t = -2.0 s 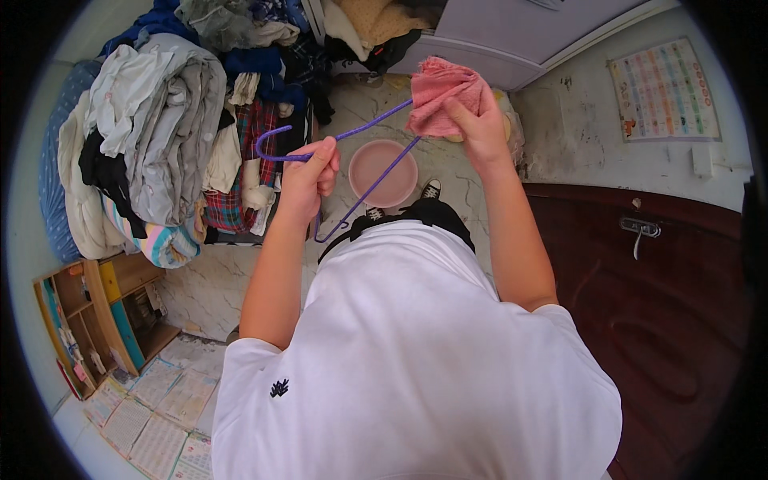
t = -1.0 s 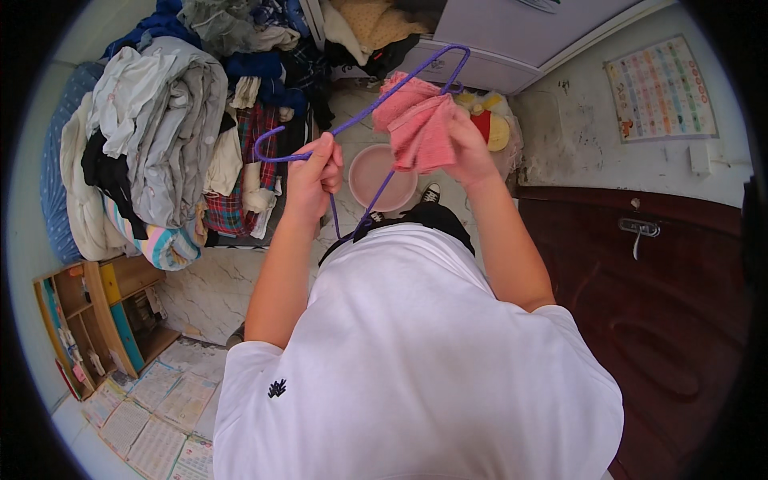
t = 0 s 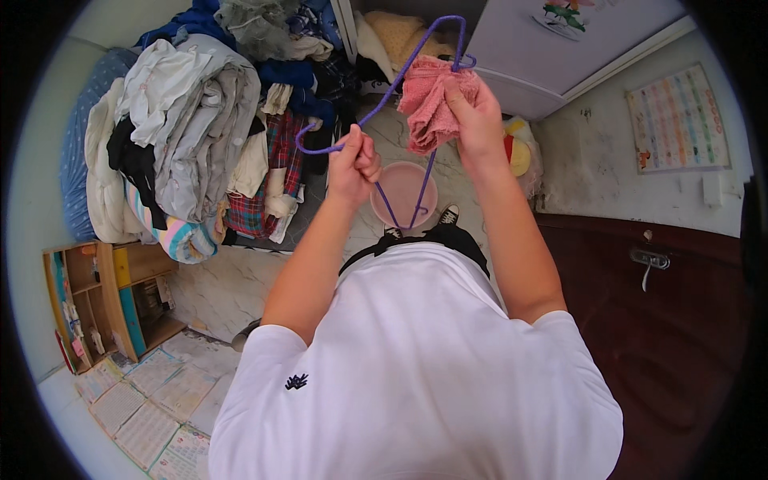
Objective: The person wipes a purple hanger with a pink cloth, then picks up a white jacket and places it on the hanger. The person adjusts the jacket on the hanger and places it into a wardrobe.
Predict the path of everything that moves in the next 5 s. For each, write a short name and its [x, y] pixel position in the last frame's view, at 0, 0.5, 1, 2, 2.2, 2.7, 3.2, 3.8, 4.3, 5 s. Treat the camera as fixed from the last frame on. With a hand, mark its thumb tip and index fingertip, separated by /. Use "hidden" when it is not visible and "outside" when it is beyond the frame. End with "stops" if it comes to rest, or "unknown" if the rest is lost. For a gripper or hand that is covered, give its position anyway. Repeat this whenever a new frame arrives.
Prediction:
purple hanger: [400, 130] [393, 116] [370, 103] [399, 150] [399, 155] [382, 104] [356, 158] [344, 149] [362, 143] [384, 139]
pink cloth: [434, 103] [409, 140] [398, 187] [445, 132] [441, 127] [443, 179] [462, 178] [491, 133] [452, 141] [431, 159]
left hand: [350, 127]/[363, 154] [343, 120]/[359, 145] [303, 103]/[324, 126] [357, 141]/[367, 168] [350, 147]/[362, 172] [321, 165]/[334, 141] [358, 193]/[363, 194] [367, 182]/[375, 181] [377, 182]/[383, 181] [402, 192]/[405, 179]
right hand: [446, 82]/[443, 72] [422, 121]/[424, 112] [398, 177]/[402, 163] [447, 127]/[446, 113] [445, 120]/[441, 107] [443, 174]/[438, 157] [466, 176]/[459, 155] [519, 127]/[499, 111] [474, 136]/[463, 121] [448, 155]/[439, 139]

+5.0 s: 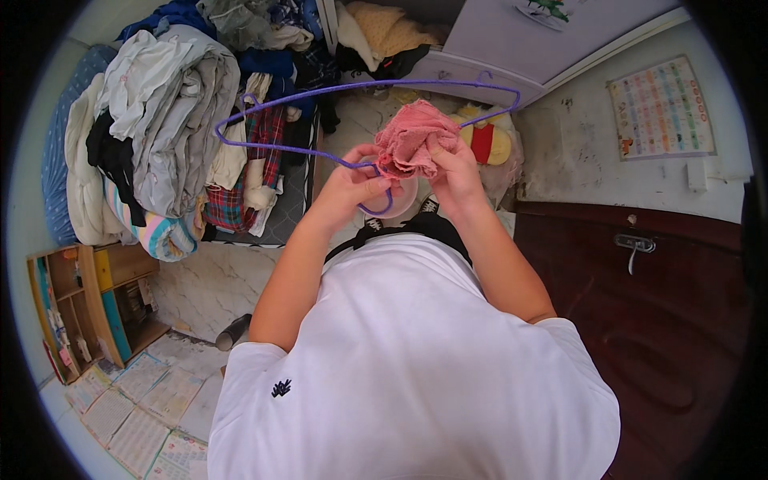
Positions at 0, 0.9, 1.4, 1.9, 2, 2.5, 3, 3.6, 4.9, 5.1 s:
purple hanger: [366, 120] [397, 88] [391, 83] [358, 90] [347, 89] [364, 102] [392, 94] [403, 101] [356, 116] [351, 117]
pink cloth: [414, 139] [401, 144] [416, 126] [495, 113] [518, 111] [490, 105] [436, 126] [407, 163] [425, 132] [425, 136]
left hand: [385, 173]/[388, 160] [408, 173]/[410, 177] [393, 170]/[397, 176] [362, 170]/[369, 177] [354, 168]/[361, 175] [371, 181]/[375, 188] [388, 178]/[394, 186] [412, 187]/[413, 188] [330, 209]/[373, 159] [327, 212]/[374, 158]
right hand: [432, 134]/[422, 119] [416, 135]/[407, 131] [434, 120]/[426, 115] [525, 109]/[512, 98] [539, 112]/[525, 99] [504, 103]/[493, 90] [457, 125]/[447, 117] [411, 161]/[397, 152] [430, 127]/[417, 114] [435, 131]/[417, 120]

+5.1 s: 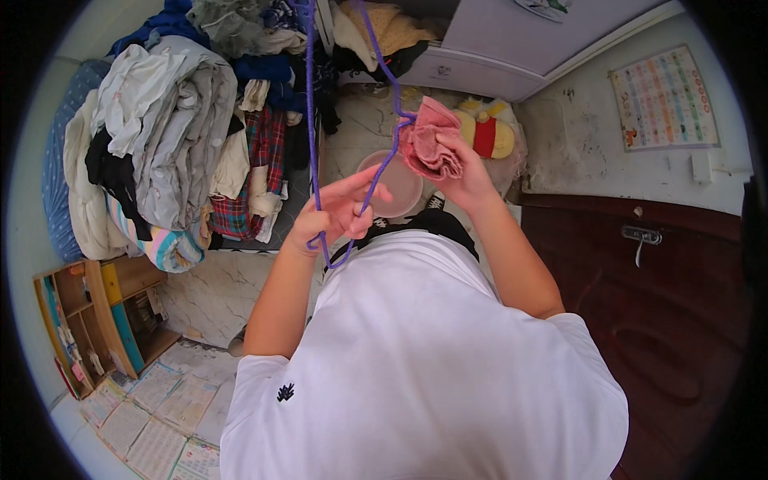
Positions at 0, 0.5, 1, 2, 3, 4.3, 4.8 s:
purple hanger: [355, 126] [358, 121] [379, 139] [382, 132] [421, 158] [400, 182] [398, 173]
pink cloth: [431, 140] [433, 157] [421, 132] [488, 162] [418, 155] [404, 123] [405, 74]
left hand: [337, 226]/[381, 167] [348, 226]/[382, 161] [356, 238]/[399, 181] [365, 182]/[343, 147] [391, 204]/[386, 182] [383, 227]/[380, 205] [387, 225]/[385, 203]
right hand: [442, 135]/[422, 125] [448, 157]/[435, 148] [428, 146]/[425, 119] [499, 158]/[477, 146] [435, 124]/[412, 139] [423, 116]/[405, 118] [415, 72]/[401, 75]

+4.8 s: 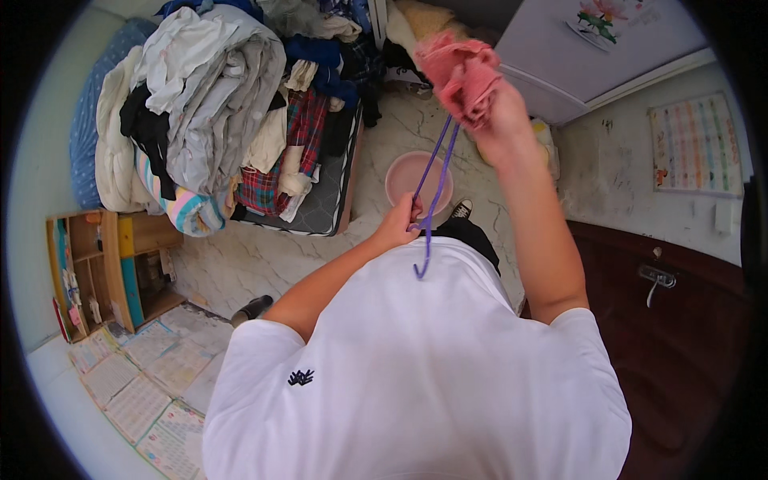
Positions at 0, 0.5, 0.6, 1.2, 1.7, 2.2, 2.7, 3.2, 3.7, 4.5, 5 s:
purple hanger: [434, 174] [424, 170] [440, 163] [434, 163] [440, 133] [443, 119] [438, 106] [387, 108] [381, 110] [407, 127] [403, 129]
pink cloth: [460, 78] [424, 102] [460, 60] [455, 71] [426, 134] [418, 149] [425, 152] [472, 150] [470, 157] [508, 184] [453, 234]
left hand: [415, 223]/[417, 201] [413, 216]/[413, 194] [414, 218]/[414, 197] [403, 214]/[406, 192] [413, 195]/[407, 177] [429, 187]/[431, 166] [403, 156]/[408, 181] [367, 155]/[364, 186] [340, 153]/[332, 187] [359, 156]/[354, 177] [394, 139]/[392, 139]
right hand: [469, 77]/[455, 78] [449, 81]/[438, 89] [472, 56]/[456, 56] [467, 65]/[452, 69] [443, 125]/[429, 127] [438, 140]/[426, 129] [439, 161]/[431, 139] [479, 160]/[476, 143] [489, 173]/[483, 156] [520, 166]/[497, 157] [464, 216]/[445, 211]

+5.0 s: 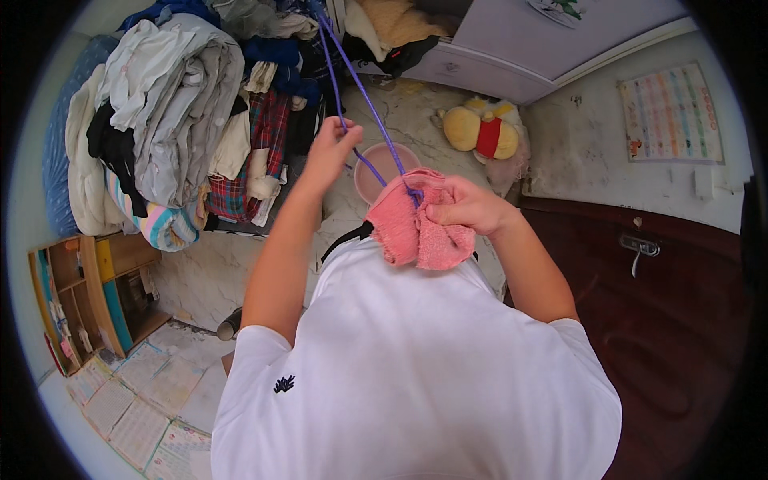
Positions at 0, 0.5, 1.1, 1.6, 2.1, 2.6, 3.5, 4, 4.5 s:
purple hanger: [360, 120] [394, 130] [432, 152] [392, 132] [409, 126] [448, 172] [383, 115] [347, 133] [335, 197]
pink cloth: [420, 221] [408, 175] [461, 44] [414, 182] [433, 170] [465, 64] [464, 165] [439, 157] [428, 168]
left hand: [353, 131]/[351, 132] [390, 137]/[388, 136] [421, 158]/[421, 153] [383, 135]/[381, 143] [401, 125]/[401, 126] [430, 144]/[420, 151] [352, 120]/[345, 128] [344, 152]/[341, 158] [335, 213]/[332, 216]
right hand: [429, 202]/[410, 199] [425, 150]/[403, 157] [481, 36]/[466, 31] [442, 171]/[418, 176] [463, 135]/[432, 132] [497, 31]/[472, 23] [467, 162]/[472, 144] [445, 155]/[442, 149] [429, 168]/[430, 164]

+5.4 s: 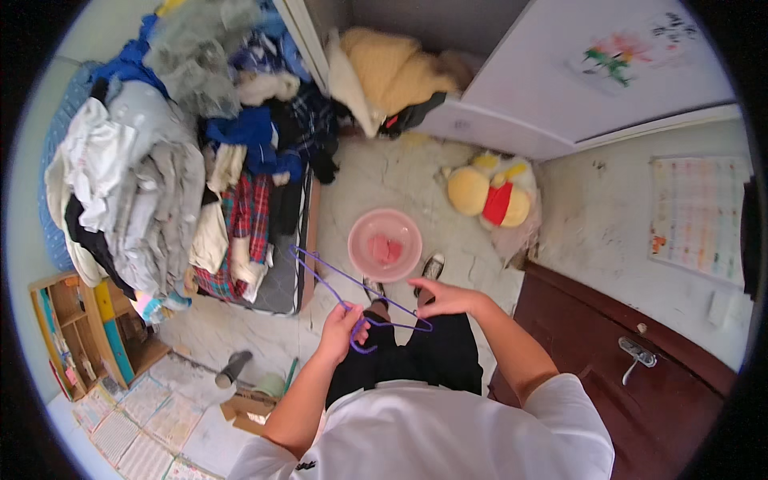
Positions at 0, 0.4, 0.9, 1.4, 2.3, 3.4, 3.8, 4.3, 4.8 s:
purple hanger: [362, 300] [411, 210] [511, 127] [494, 106] outside outside [655, 140] [634, 77] [578, 29]
white fleece jacket: [378, 78] [378, 78] [378, 78] [378, 78] outside [537, 61] [496, 38] [510, 58] [488, 78]
left hand: [359, 310]/[359, 314] [411, 194]/[419, 205] [436, 163]/[433, 171] [366, 113]/[344, 124] outside [533, 18]/[546, 7] [533, 2]/outside [582, 93]/[599, 94] [550, 87]/[564, 86]
right hand: [418, 309]/[411, 278] [473, 253]/[469, 249] [541, 171]/[533, 170] [523, 137]/[521, 155] [519, 39]/[535, 25] [670, 107]/[661, 83] [717, 185]/[714, 174] [672, 57]/[675, 53] outside

